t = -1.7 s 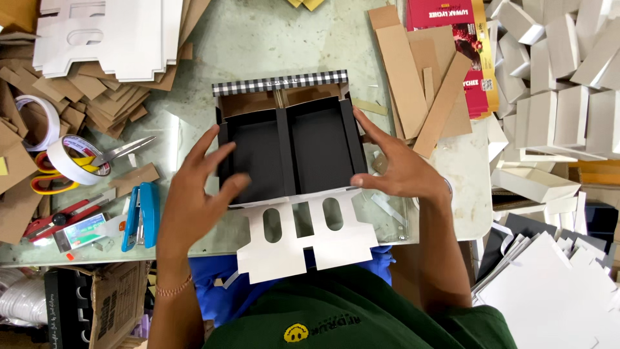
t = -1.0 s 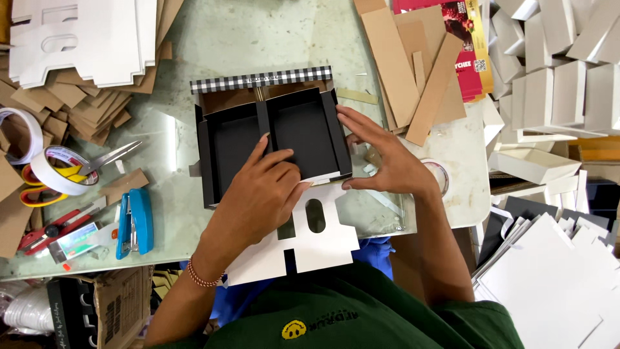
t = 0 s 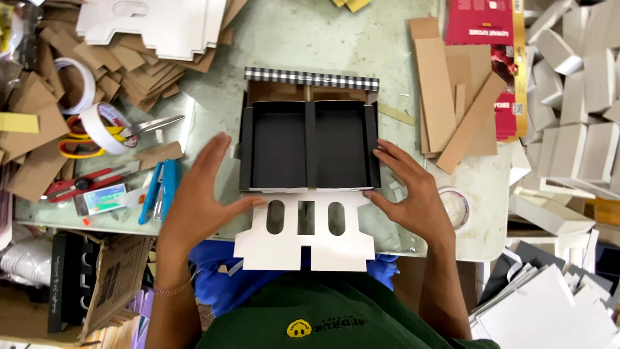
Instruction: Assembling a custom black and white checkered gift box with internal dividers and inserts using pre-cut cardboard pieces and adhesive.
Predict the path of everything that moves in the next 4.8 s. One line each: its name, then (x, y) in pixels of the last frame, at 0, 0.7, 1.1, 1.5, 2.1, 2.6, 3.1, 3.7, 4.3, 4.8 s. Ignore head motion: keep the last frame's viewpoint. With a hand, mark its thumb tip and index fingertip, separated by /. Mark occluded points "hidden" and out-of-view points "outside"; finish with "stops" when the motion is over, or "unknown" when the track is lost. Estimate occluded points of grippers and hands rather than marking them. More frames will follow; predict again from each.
black and white checkered gift box with black divider tray and white die-cut flap: (310, 160) (312, 146) (313, 141) (313, 138) (314, 136) (313, 137) (314, 134) stops
left hand: (264, 200)/(234, 136) (262, 173)/(241, 138) (264, 159)/(239, 141) (264, 153)/(242, 129) (272, 157)/(265, 138) (290, 151)/(293, 150) (297, 152)/(297, 148) (240, 123)/(247, 117) (226, 127)/(238, 120) (231, 148)/(237, 142)
right hand: (364, 193)/(373, 151) (365, 176)/(375, 146) (364, 165)/(377, 143) (362, 159)/(373, 144) (348, 158)/(348, 151) (329, 156)/(328, 156) (325, 156)/(325, 155) (390, 144)/(379, 141) (365, 150)/(360, 138) (250, 160)/(240, 149)

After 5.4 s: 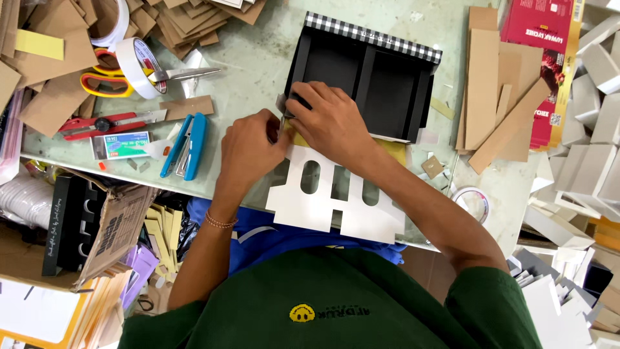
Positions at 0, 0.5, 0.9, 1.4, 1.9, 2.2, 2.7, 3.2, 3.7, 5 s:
black and white checkered gift box with black divider tray and white die-cut flap: (360, 107) (361, 104) (359, 104) (359, 104) (352, 105) (355, 104) (369, 105) (367, 102) (368, 102) (373, 100)
left hand: (285, 130)/(278, 128) (293, 132)/(275, 133) (298, 131)/(276, 124) (401, 138)/(409, 119) (407, 143)/(425, 123) (412, 145)/(432, 118) (324, 141)/(334, 135) (327, 135)/(333, 130) (328, 132)/(335, 125) (294, 138)/(292, 123)
right hand: (292, 118)/(288, 106) (292, 112)/(291, 98) (388, 111)/(389, 92) (418, 165)/(409, 183) (413, 161)/(415, 173) (412, 161)/(415, 173) (383, 154)/(383, 152) (367, 151)/(374, 144) (366, 145)/(373, 138) (402, 170)/(403, 160)

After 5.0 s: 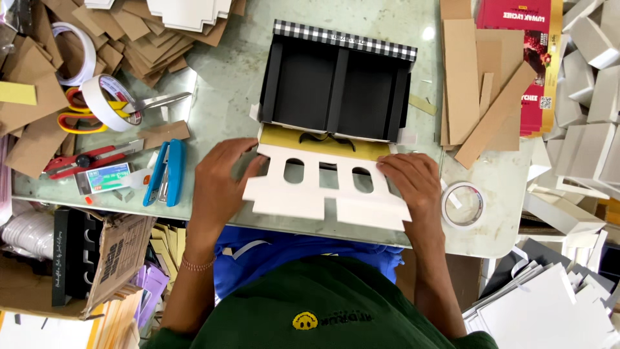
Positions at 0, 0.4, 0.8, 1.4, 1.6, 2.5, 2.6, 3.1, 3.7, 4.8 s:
black and white checkered gift box with black divider tray and white die-cut flap: (334, 111) (332, 106) (334, 103) (336, 99) (336, 100) (339, 98) (339, 97) (340, 95) (339, 97) (344, 110)
left hand: (262, 157)/(258, 142) (262, 139)/(241, 91) (266, 136)/(271, 96) (270, 128)/(274, 93) (280, 139)/(256, 93) (340, 168)/(334, 158) (338, 168)/(333, 159) (338, 165)/(335, 160) (329, 168)/(335, 153) (334, 198)/(333, 195)
right hand: (376, 178)/(376, 167) (378, 158)/(385, 140) (373, 148)/(373, 138) (375, 140)/(376, 137) (371, 139)/(375, 138) (356, 135)/(381, 137) (359, 137)/(388, 134) (354, 200)/(383, 204) (288, 169)/(286, 132) (308, 168)/(301, 147)

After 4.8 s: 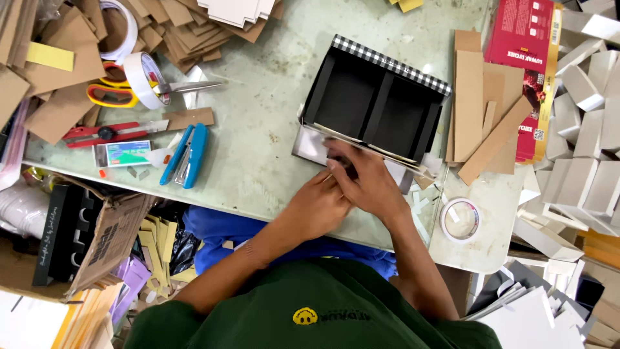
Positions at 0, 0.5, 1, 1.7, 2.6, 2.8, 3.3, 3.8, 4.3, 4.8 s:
black and white checkered gift box with black divider tray and white die-cut flap: (372, 112) (392, 130) (399, 126) (408, 129) (428, 116) (437, 110) (434, 108) (419, 118) (419, 122) (406, 137)
left hand: (349, 196)/(348, 193) (318, 147)/(336, 139) (335, 154)/(340, 150) (355, 166)/(348, 163) (388, 172)/(381, 172) (397, 172)/(391, 173) (406, 169)/(399, 173) (387, 177)/(388, 176) (372, 178)/(375, 180) (338, 174)/(341, 185)
right hand: (331, 162)/(326, 143) (347, 173)/(370, 172) (350, 164)/(380, 164) (362, 173)/(393, 172) (391, 172)/(417, 168) (403, 173)/(414, 176) (403, 175)/(417, 172) (387, 186)/(392, 186) (381, 195)/(385, 188) (352, 197)/(355, 178)

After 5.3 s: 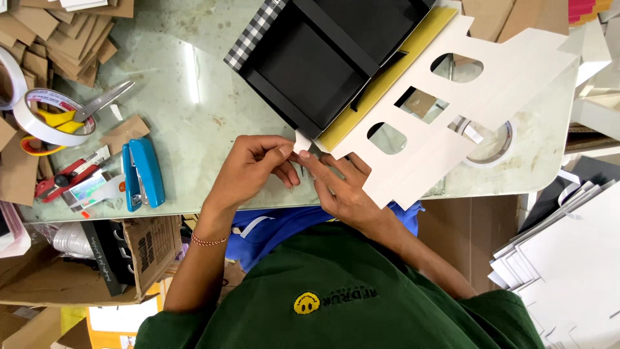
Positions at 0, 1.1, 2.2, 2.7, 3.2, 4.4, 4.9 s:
left hand: (289, 148)/(301, 156) (295, 148)/(306, 149) (293, 148)/(304, 151) (300, 152)/(306, 151) (288, 147)/(299, 159) (319, 174)/(327, 181) (318, 173)/(328, 182)
right hand: (314, 167)/(299, 151) (309, 168)/(299, 144) (312, 167)/(300, 148) (308, 168)/(296, 147) (313, 170)/(306, 153) (332, 177)/(333, 177) (329, 180)/(328, 179)

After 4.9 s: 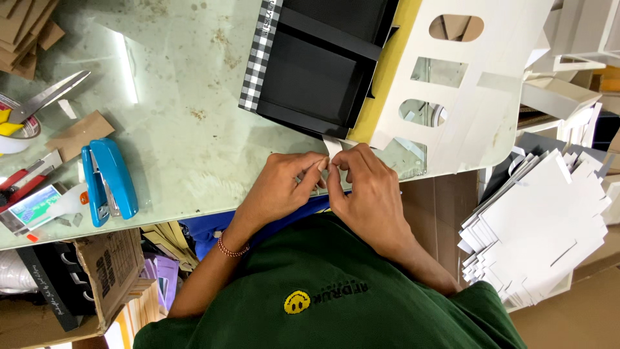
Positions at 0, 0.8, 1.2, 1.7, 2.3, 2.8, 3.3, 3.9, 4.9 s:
black and white checkered gift box with black divider tray and white die-cut flap: (358, 52) (359, 52) (362, 49) (368, 49) (365, 49) (367, 48) (356, 53) (370, 49) (344, 35)
left hand: (319, 162)/(330, 170) (323, 161)/(330, 171) (326, 167)/(335, 164) (329, 166)/(336, 162) (332, 161)/(335, 160) (332, 163)/(338, 161) (326, 170)/(325, 172) (327, 146)/(333, 143) (335, 135)/(333, 143)
right hand: (334, 168)/(334, 167) (341, 160)/(341, 164) (343, 160)/(340, 160) (345, 156)/(344, 153) (342, 160)/(342, 155) (352, 152)/(348, 152) (388, 117)/(384, 121) (391, 163)/(396, 157) (347, 131)/(363, 134)

